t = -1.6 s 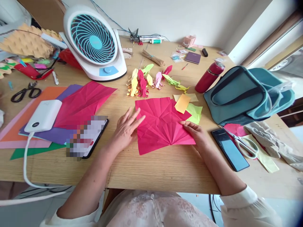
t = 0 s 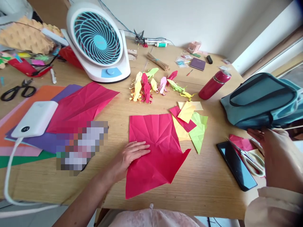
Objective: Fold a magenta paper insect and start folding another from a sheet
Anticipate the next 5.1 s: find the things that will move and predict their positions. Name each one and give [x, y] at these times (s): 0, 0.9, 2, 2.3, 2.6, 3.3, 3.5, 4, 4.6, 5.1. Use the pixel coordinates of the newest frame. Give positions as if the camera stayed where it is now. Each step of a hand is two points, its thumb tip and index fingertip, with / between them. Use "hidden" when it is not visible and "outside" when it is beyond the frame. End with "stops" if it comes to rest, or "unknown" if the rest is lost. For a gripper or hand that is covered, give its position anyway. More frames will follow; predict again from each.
magenta creased paper sheet: [154, 153] [155, 150] [155, 149] stops
left hand: [143, 161]/[151, 152] [145, 162]/[152, 150] [132, 164]/[129, 168] [134, 157]/[126, 166] [133, 155]/[129, 161] [133, 153]/[127, 156] [133, 154]/[127, 154] [165, 163]/[167, 146] [167, 168]/[166, 145] [168, 168]/[166, 145]

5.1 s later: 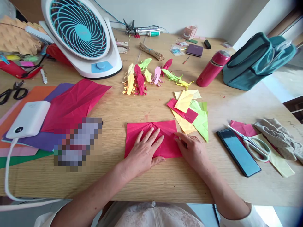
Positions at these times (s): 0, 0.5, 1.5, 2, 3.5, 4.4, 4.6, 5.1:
magenta creased paper sheet: [152, 139] [153, 140] [154, 146] [153, 145] [153, 154] [161, 150] [160, 153] [161, 155]
left hand: [165, 159]/[163, 137] [161, 145]/[160, 129] [161, 153]/[161, 134] [160, 152]/[160, 134] [156, 135]/[150, 138] [173, 129]/[163, 130] [175, 130]/[168, 133] [172, 129]/[168, 134]
right hand: [179, 139]/[174, 136] [179, 138]/[174, 135] [224, 125]/[220, 124] [167, 142]/[161, 132] [173, 132]/[175, 137] [182, 128]/[180, 130] [180, 130]/[180, 133] [181, 128]/[182, 137]

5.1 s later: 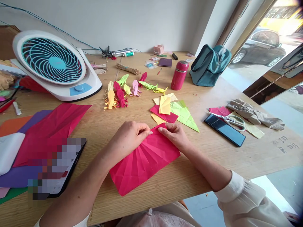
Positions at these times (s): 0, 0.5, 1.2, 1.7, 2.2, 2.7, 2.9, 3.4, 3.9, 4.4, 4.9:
magenta creased paper sheet: [145, 158] [145, 158] [145, 158] [145, 158] [145, 158] [144, 158] [143, 159] [144, 160] [144, 152] [149, 138] [149, 131]
left hand: [151, 131]/[150, 136] [150, 131]/[149, 136] [151, 131]/[148, 138] [151, 131]/[148, 137] [151, 131]/[148, 137] [150, 133]/[147, 138] [150, 134]/[146, 141] [151, 134]/[146, 141] [146, 136]/[142, 139] [130, 127]/[125, 128] [132, 113]/[126, 119]
right hand: [158, 128]/[163, 136] [157, 128]/[164, 137] [157, 128]/[166, 137] [158, 128]/[166, 136] [157, 128]/[166, 137] [156, 130]/[161, 135] [156, 132]/[157, 135] [156, 132]/[158, 135] [161, 129]/[164, 134] [172, 120]/[173, 124] [177, 117]/[177, 121]

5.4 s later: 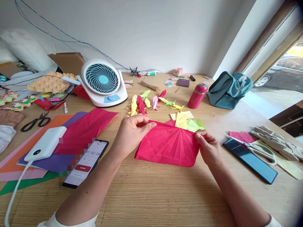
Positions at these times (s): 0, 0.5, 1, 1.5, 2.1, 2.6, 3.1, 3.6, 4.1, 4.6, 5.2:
magenta creased paper sheet: [168, 144] [168, 144] [168, 143] [168, 145] [157, 169] [159, 172] stops
left hand: [156, 123]/[152, 129] [155, 123]/[153, 128] [155, 123]/[152, 128] [155, 123]/[147, 130] [139, 149]/[135, 153] [137, 153]/[135, 156] [137, 152]/[134, 156] [137, 152]/[140, 153] [142, 159]/[147, 156] [152, 161]/[154, 153] [156, 162]/[160, 151]
right hand: [196, 134]/[196, 138] [195, 135]/[196, 138] [195, 135]/[196, 138] [194, 134]/[194, 139] [173, 150]/[175, 154] [174, 151]/[175, 155] [173, 152]/[175, 149] [173, 151]/[172, 154] [174, 152]/[174, 157] [177, 157]/[170, 155] [176, 159]/[168, 155]

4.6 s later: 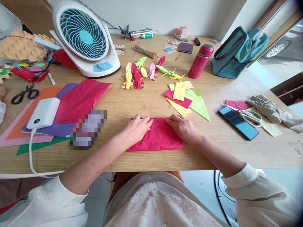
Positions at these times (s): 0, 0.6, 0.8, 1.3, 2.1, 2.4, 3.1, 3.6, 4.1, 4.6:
left hand: [149, 127]/[151, 121] [153, 128]/[157, 119] [153, 129]/[158, 120] [154, 131]/[158, 120] [148, 126]/[151, 127] [156, 130]/[157, 125] [149, 128]/[162, 123] [153, 125]/[162, 125] stops
right hand: [172, 123]/[166, 122] [172, 124]/[164, 122] [172, 125]/[164, 122] [169, 123]/[162, 122] [170, 125]/[162, 122] [169, 125]/[163, 122] [172, 126]/[164, 124] [152, 149]/[149, 130] [147, 156]/[150, 133] [147, 169]/[147, 144]

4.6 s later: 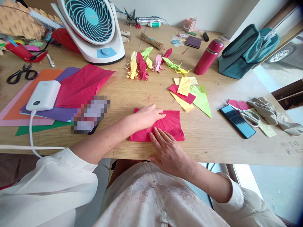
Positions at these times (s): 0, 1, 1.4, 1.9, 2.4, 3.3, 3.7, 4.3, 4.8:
left hand: [155, 116]/[165, 117] [158, 137]/[166, 116] [155, 141]/[166, 116] [155, 144]/[165, 115] [156, 143]/[166, 115] [155, 144]/[169, 117] [157, 144]/[171, 116] stops
right hand: [148, 158]/[150, 134] [149, 169]/[150, 146] [154, 167]/[148, 153] [193, 136]/[194, 133] [183, 136]/[182, 130] [179, 121]/[176, 114] [179, 121]/[176, 113] [166, 136]/[165, 130] [163, 147]/[162, 131]

